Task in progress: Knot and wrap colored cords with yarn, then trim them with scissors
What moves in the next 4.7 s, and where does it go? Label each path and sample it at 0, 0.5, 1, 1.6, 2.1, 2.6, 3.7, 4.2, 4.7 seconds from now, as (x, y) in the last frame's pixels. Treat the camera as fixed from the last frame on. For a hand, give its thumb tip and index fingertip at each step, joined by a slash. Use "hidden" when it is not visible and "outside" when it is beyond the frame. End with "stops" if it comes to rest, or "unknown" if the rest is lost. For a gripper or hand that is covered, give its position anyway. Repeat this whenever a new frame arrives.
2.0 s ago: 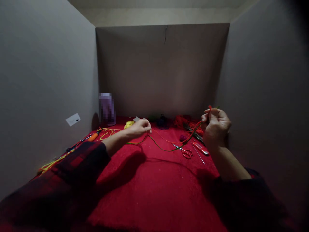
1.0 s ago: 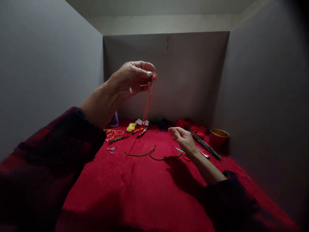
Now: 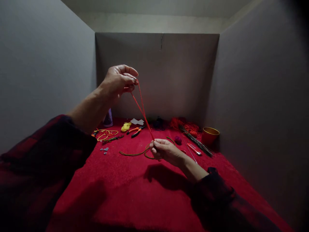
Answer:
red cord: (145, 117) (140, 118) (140, 119) (136, 116) (135, 121) (134, 123) (134, 119) (137, 118) (134, 118)
left hand: (134, 83)/(138, 75) (125, 86)/(129, 80) (119, 88)/(116, 80) (117, 91)/(115, 87) (111, 100)/(108, 92) (106, 106)/(103, 99) unknown
right hand: (154, 142)/(151, 147) (155, 145)/(151, 148) (156, 146)/(153, 150) (155, 144)/(154, 150) (159, 142)/(158, 147) (159, 143)/(157, 147) (161, 143)/(160, 148) (164, 141)/(163, 146) (162, 143)/(160, 148)

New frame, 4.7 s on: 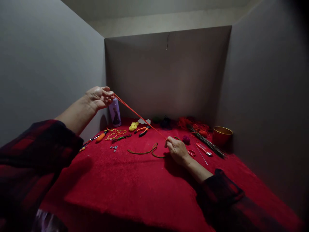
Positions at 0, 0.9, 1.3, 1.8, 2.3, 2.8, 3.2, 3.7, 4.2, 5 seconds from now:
red cord: (141, 117) (142, 124) (158, 167) (150, 179) (143, 177) (145, 177) (143, 175) (150, 175) (152, 177) (155, 177)
dark blue and red braid with metal nuts: (92, 139) (92, 139) (92, 139) (92, 139) (92, 139) (98, 130) (108, 119) (149, 139) (149, 146) (149, 151)
right hand: (168, 141)/(166, 146) (158, 153)/(156, 151) (164, 134)/(152, 137) (153, 155)/(150, 163) (151, 161)/(148, 169) (151, 162)/(148, 169) (150, 161)/(148, 170) (157, 147)/(153, 153) (157, 147)/(160, 154) (159, 146)/(158, 152)

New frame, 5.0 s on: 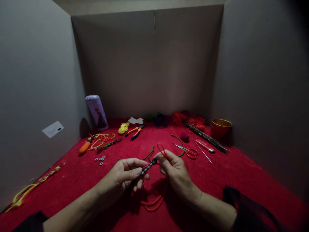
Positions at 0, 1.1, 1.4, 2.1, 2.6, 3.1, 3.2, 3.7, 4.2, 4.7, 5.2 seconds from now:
left hand: (145, 170)/(148, 166) (142, 170)/(138, 163) (141, 169)/(139, 160) (141, 171)/(140, 160) (140, 166)/(140, 160) (140, 169)/(140, 160) (140, 169)/(140, 159) (138, 174)/(140, 159) (136, 178)/(141, 159) (140, 173)/(144, 161) (144, 176)/(146, 164)

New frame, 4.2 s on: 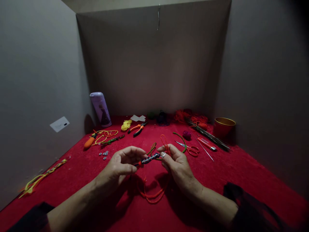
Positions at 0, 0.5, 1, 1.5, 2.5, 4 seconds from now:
dark blue and red braid with metal nuts: (149, 159) (150, 161) (150, 163) stops
left hand: (139, 171)/(144, 154) (142, 167)/(146, 156) (147, 169)/(149, 159) (146, 172)/(148, 158) (146, 173)/(150, 160) (146, 182)/(150, 159)
right hand: (160, 153)/(159, 151) (160, 152)/(159, 151) (158, 154)/(158, 153) (158, 152)/(155, 155) (157, 153)/(162, 161) (159, 150)/(161, 157)

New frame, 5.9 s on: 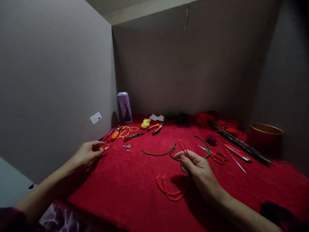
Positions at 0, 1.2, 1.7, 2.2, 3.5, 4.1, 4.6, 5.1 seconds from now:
yellow and orange braid with metal nuts: (103, 149) (177, 163) (178, 163) (177, 162) (178, 164) (177, 164) (178, 162) (179, 160)
left hand: (111, 153)/(111, 146) (174, 165)/(175, 158) (172, 174)/(174, 158) (172, 175)/(175, 159) (168, 175)/(177, 160) (170, 175)/(177, 160) (172, 173)/(176, 160) (172, 169)/(175, 158)
right hand: (179, 153)/(176, 158) (184, 156)/(183, 154) (187, 157)/(184, 155) (186, 156)/(184, 154) (186, 156)/(184, 154) (182, 153)/(183, 155) (182, 150)/(189, 158) (185, 151)/(190, 159)

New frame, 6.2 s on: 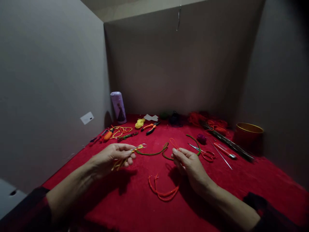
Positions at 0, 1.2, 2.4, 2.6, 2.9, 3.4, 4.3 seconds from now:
yellow and orange braid with metal nuts: (135, 150) (83, 151) hidden hidden hidden (83, 151) (86, 146)
left hand: (133, 154)/(134, 150) (81, 155)/(86, 154) (93, 139)/(96, 140) (93, 136)/(95, 139) (99, 133)/(100, 135) (82, 137)/(90, 135) (83, 150)/(83, 155)

